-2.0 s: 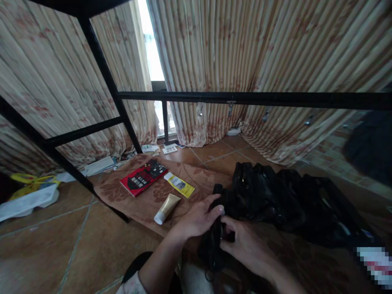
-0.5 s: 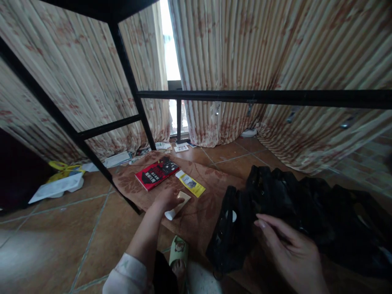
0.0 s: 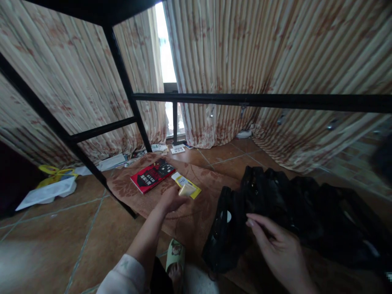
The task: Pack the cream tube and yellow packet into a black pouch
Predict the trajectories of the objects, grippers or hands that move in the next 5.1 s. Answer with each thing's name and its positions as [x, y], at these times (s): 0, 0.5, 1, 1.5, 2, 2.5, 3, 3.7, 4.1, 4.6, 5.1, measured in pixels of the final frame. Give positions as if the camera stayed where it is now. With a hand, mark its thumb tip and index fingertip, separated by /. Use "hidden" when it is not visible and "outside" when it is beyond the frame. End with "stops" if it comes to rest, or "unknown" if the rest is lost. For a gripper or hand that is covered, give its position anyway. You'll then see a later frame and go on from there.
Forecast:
cream tube with white cap: [186, 191] [244, 208] [263, 208] [267, 207] [267, 208] [266, 208] [269, 208] [265, 209] [263, 210] stops
left hand: [188, 198]/[184, 192] [243, 225]/[241, 200] [242, 227]/[243, 199] [241, 223]/[242, 199] [240, 222]/[241, 201] [237, 219]/[241, 200] [235, 214]/[240, 198] [236, 212]/[245, 202] [236, 216]/[245, 202] [239, 211]/[246, 205] [238, 217]/[240, 198]
right hand: [251, 224]/[245, 218] [255, 216]/[246, 215] [276, 208]/[267, 218] [282, 206]/[270, 209] [283, 206]/[271, 212] [293, 206]/[271, 214] [304, 208]/[268, 208] [299, 207]/[262, 199] [290, 206]/[260, 200] [280, 209]/[262, 197] [275, 216]/[267, 195]

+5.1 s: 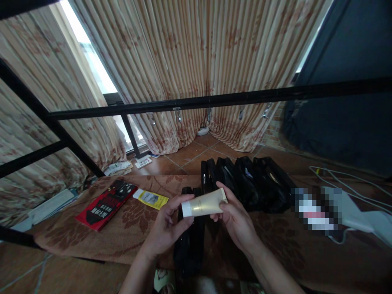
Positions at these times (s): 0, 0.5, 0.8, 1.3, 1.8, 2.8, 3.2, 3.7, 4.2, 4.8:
left hand: [193, 218]/[193, 198] [195, 222]/[195, 203] [194, 225]/[196, 207] [203, 230]/[203, 205] [203, 229]/[206, 206] [202, 231]/[207, 211] [202, 232]/[206, 211] stops
right hand: [220, 203]/[216, 185] [215, 208]/[219, 183] [213, 207]/[215, 190] [215, 205]/[213, 198] [213, 207]/[209, 194] [211, 208]/[206, 199] [209, 210]/[206, 199] stops

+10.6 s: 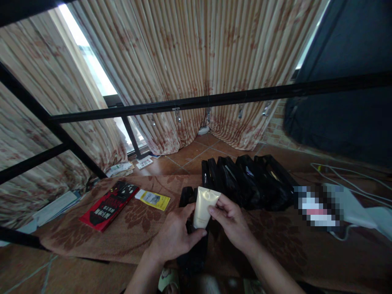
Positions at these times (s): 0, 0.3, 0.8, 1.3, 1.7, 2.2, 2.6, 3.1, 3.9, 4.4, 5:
cream tube with white cap: [204, 207] [204, 208] [204, 208] [204, 208] [204, 208] [204, 208] [204, 207] [204, 207] [206, 206] [207, 206] [205, 216]
left hand: [203, 232]/[203, 211] [203, 232]/[204, 211] [202, 232]/[204, 212] [202, 232]/[203, 212] [203, 231]/[203, 211] [202, 232]/[203, 212] [202, 231]/[204, 212] [202, 232]/[204, 213] [205, 232]/[202, 199] [207, 237]/[204, 199] [194, 217]/[204, 217]
right hand: [207, 209]/[204, 201] [207, 209]/[204, 201] [207, 209]/[205, 202] [207, 209]/[205, 203] [207, 209]/[205, 203] [207, 209]/[205, 202] [207, 208]/[204, 202] [207, 208]/[204, 202] [211, 202]/[208, 198] [213, 200]/[211, 200] [215, 203]/[213, 200]

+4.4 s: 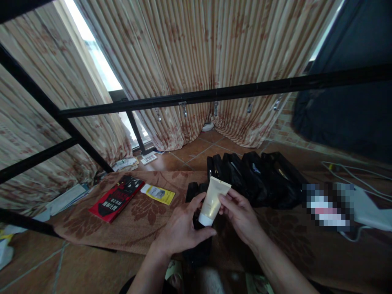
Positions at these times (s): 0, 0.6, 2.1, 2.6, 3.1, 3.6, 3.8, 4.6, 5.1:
cream tube with white cap: [213, 202] [211, 211] [211, 210] [213, 195] [212, 194] [210, 197] [209, 199] [206, 203] [207, 211]
black mesh pouch: [198, 249] [198, 249] [198, 249] [198, 249] [198, 249] [198, 249] [198, 249] [198, 249] [198, 234]
left hand: [213, 231]/[210, 194] [200, 212]/[210, 212] [213, 226]/[210, 196] [198, 208]/[203, 193] [194, 214]/[199, 189] [207, 214]/[206, 195] [210, 218]/[209, 201] [206, 213]/[207, 198] [187, 211]/[188, 190]

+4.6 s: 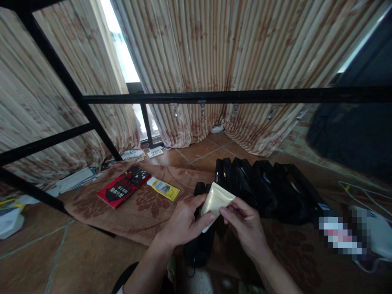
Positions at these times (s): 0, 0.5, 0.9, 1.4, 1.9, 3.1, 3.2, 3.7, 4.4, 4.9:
cream tube with white cap: [214, 205] [213, 212] [212, 224] [206, 233] [206, 226] stops
yellow and white packet: [164, 189] [164, 189] [164, 189] [164, 189] [164, 189] [166, 189] [163, 185] [175, 195] [207, 181] [208, 183]
black mesh pouch: [200, 241] [199, 234] [196, 230] [198, 229] stops
left hand: [213, 214]/[215, 200] [193, 209]/[196, 189] [188, 211]/[197, 193] [190, 210]/[198, 190] [189, 194]/[189, 187] [163, 189]/[166, 186] [163, 185]/[164, 185] [168, 174]/[174, 179] [195, 178]/[201, 178] [203, 182]/[208, 187]
right hand: [220, 209]/[220, 207] [219, 214]/[220, 206] [217, 219]/[216, 203] [213, 216]/[209, 210] [223, 214]/[218, 206] [226, 210]/[224, 205] [228, 209]/[227, 204] [226, 211]/[223, 203] [222, 203]/[223, 198] [217, 209]/[217, 203]

